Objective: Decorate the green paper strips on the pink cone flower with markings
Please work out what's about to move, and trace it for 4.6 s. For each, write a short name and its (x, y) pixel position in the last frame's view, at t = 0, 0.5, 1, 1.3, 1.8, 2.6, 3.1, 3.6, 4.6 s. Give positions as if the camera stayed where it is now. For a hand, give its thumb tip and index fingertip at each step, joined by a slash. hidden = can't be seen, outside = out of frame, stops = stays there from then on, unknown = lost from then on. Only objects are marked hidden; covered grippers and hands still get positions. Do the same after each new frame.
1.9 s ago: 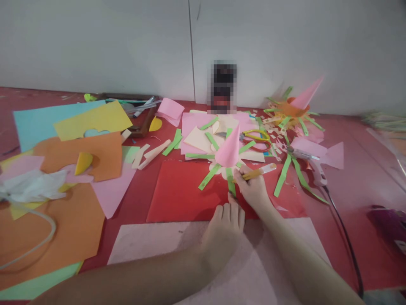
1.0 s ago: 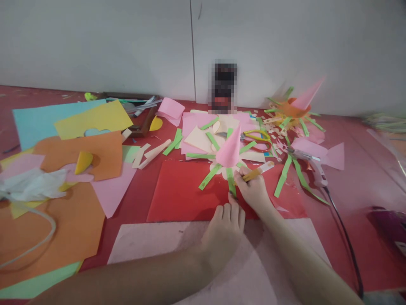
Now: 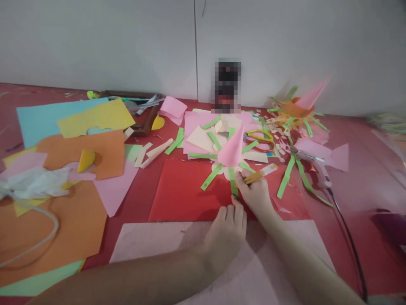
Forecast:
yellow pen with clear cap: (256, 176) (254, 173) (256, 175) (256, 175) (254, 174) (259, 172) (259, 172) (261, 178) (265, 184)
left hand: (237, 221)/(238, 208) (238, 220)/(238, 207) (237, 220)/(238, 207) (237, 220)/(237, 207) (237, 219)/(238, 207) (236, 222)/(238, 206) (237, 231)/(239, 213) (239, 229)/(240, 212) (239, 228)/(240, 212)

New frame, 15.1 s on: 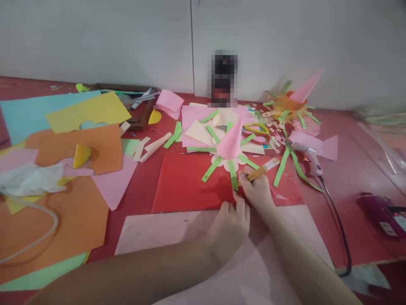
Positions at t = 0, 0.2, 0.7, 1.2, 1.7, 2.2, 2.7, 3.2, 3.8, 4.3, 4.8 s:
yellow pen with clear cap: (259, 172) (259, 172) (258, 172) (258, 172) (258, 172) (258, 172) (256, 176) (272, 168) (261, 172) stops
right hand: (241, 174)/(250, 184) (241, 173)/(250, 184) (241, 173)/(251, 183) (241, 173)/(251, 183) (239, 173)/(249, 184) (240, 172)/(250, 184) (239, 176)/(248, 185) (252, 165)/(260, 177) (242, 170)/(252, 182) stops

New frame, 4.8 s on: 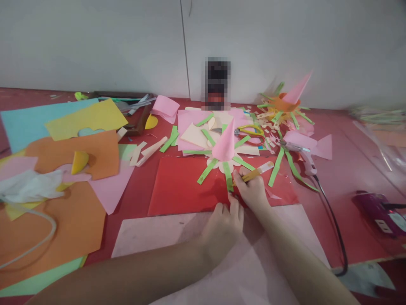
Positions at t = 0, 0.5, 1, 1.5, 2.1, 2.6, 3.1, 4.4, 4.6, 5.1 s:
yellow pen with clear cap: (253, 174) (267, 169) (292, 164) (298, 165) (299, 164) (297, 165) (293, 163) (260, 158) (258, 157) (252, 159)
pink cone flower with green strips and cream base: (224, 147) (224, 147) (224, 147) (223, 146) (227, 136) (225, 139) (221, 147) stops
left hand: (232, 215)/(235, 203) (231, 215)/(236, 201) (222, 141)/(221, 138) (236, 118)/(236, 117) (235, 100)/(237, 103) (235, 105)/(238, 107) (211, 140)/(215, 137) (226, 187)/(229, 181) (229, 190)/(230, 176) (228, 190)/(228, 176)
right hand: (236, 174)/(246, 186) (253, 162)/(258, 175) (276, 156)/(279, 166) (282, 155)/(285, 166) (280, 155)/(283, 165) (279, 154)/(280, 164) (274, 155)/(276, 164) (242, 151)/(246, 162) (242, 150)/(244, 163) (236, 152)/(238, 164)

